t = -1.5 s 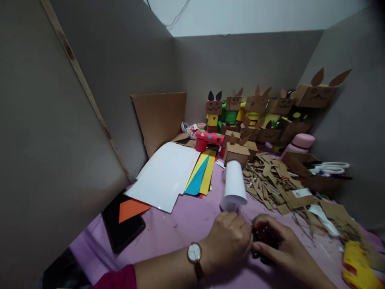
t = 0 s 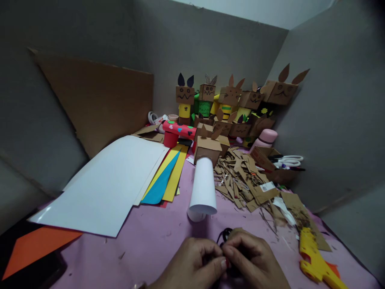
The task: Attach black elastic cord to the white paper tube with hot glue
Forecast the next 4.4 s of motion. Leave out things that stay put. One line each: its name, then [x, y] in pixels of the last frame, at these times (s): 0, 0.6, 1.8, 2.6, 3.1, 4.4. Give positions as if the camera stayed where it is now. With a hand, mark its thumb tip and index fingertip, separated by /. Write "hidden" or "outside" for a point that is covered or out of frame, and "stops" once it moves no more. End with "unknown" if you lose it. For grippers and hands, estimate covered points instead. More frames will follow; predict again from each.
left hand: [227, 260]/[227, 279] [227, 274]/outside [224, 270]/[228, 267] [225, 270]/[225, 267] [221, 267]/[224, 267] [221, 264]/[226, 269]
right hand: [224, 247]/[224, 260] [241, 222]/[243, 237] [227, 262]/[227, 260] [229, 256]/[234, 275] [227, 259]/[231, 278] [223, 255]/[227, 263]

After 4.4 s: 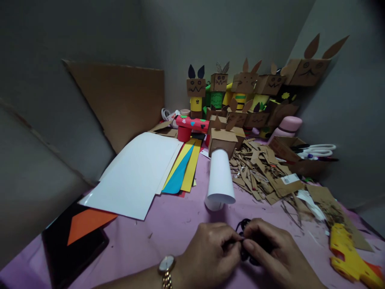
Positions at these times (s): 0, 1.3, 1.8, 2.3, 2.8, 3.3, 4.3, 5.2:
left hand: [240, 247]/[245, 252] [241, 247]/[248, 248] [240, 244]/[247, 248] [240, 239]/[244, 245] [246, 232]/[240, 244] [248, 238]/[246, 247] [238, 248]/[234, 253] [239, 235]/[236, 237]
right hand: [242, 239]/[246, 247] [247, 242]/[248, 246] [263, 225]/[256, 203] [258, 236]/[249, 208] [248, 238]/[242, 231] [247, 232]/[245, 237] [248, 247]/[241, 242] [242, 237]/[240, 244]

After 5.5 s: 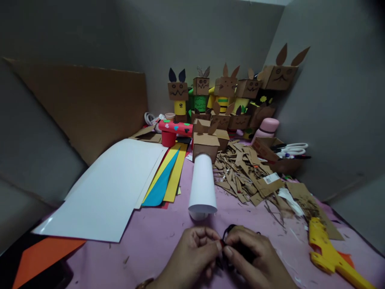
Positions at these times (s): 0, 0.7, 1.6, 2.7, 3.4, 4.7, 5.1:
right hand: [226, 249]/[225, 255] [228, 243]/[223, 244] [227, 238]/[226, 245] [234, 235]/[227, 221] [236, 235]/[233, 242] [237, 228]/[232, 234] [238, 241]/[234, 221]

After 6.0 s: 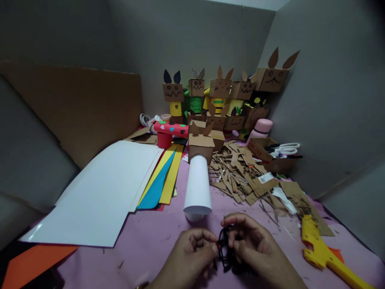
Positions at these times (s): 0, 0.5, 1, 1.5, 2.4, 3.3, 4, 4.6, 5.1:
black elastic cord bundle: [230, 250] [230, 252] [229, 252] [230, 252] [234, 253] [234, 252] [235, 252] [234, 253] [235, 258]
left hand: [220, 244]/[216, 245] [221, 245]/[217, 246] [220, 245]/[216, 246] [220, 245]/[216, 247] [220, 243]/[215, 245] [220, 245]/[216, 245] [221, 244]/[216, 245] [220, 244]/[216, 246] [224, 268]/[233, 262]
right hand: [228, 245]/[224, 226] [227, 241]/[225, 227] [229, 241]/[223, 228] [230, 239]/[226, 238] [237, 232]/[233, 241] [252, 222]/[244, 219] [267, 199]/[249, 211] [262, 214]/[246, 212] [259, 237]/[245, 212]

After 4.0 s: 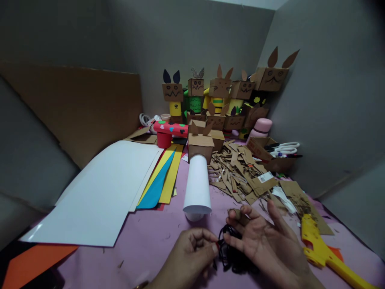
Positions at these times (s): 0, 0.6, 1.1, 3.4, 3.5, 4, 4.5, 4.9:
black elastic cord bundle: [234, 251] [233, 251] [234, 256] [231, 266] [232, 265] [230, 259] [227, 260] [228, 251]
left hand: [220, 243]/[215, 244] [220, 243]/[216, 245] [224, 267]/[232, 261] [225, 274]/[225, 270] [224, 272]/[224, 267] [216, 264]/[215, 264] [215, 261]/[214, 267] [213, 255]/[218, 258]
right hand: [267, 198]/[248, 210] [262, 213]/[245, 211] [258, 236]/[244, 211] [222, 284]/[217, 255] [222, 280]/[219, 253] [223, 260]/[220, 252] [223, 258]/[220, 253] [227, 251]/[222, 257]

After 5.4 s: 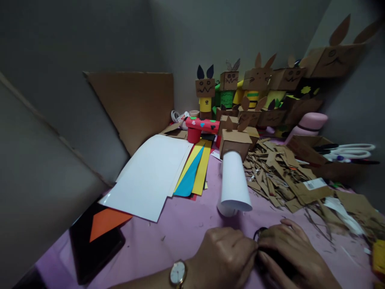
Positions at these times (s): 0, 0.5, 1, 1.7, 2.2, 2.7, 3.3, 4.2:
black elastic cord bundle: [265, 251] [264, 254] [265, 250] [274, 252] [271, 247] stops
left hand: [254, 252]/[255, 255] [255, 256]/[250, 264] [253, 251]/[257, 253] [258, 241]/[258, 245] [258, 238]/[254, 239] [261, 240]/[256, 246] [263, 244]/[255, 250] [261, 238]/[254, 245]
right hand: [264, 250]/[263, 251] [263, 258]/[260, 257] [266, 249]/[263, 255] [258, 251]/[258, 242] [261, 246]/[261, 252] [262, 245]/[260, 240] [268, 243]/[264, 250] [272, 243]/[265, 221]

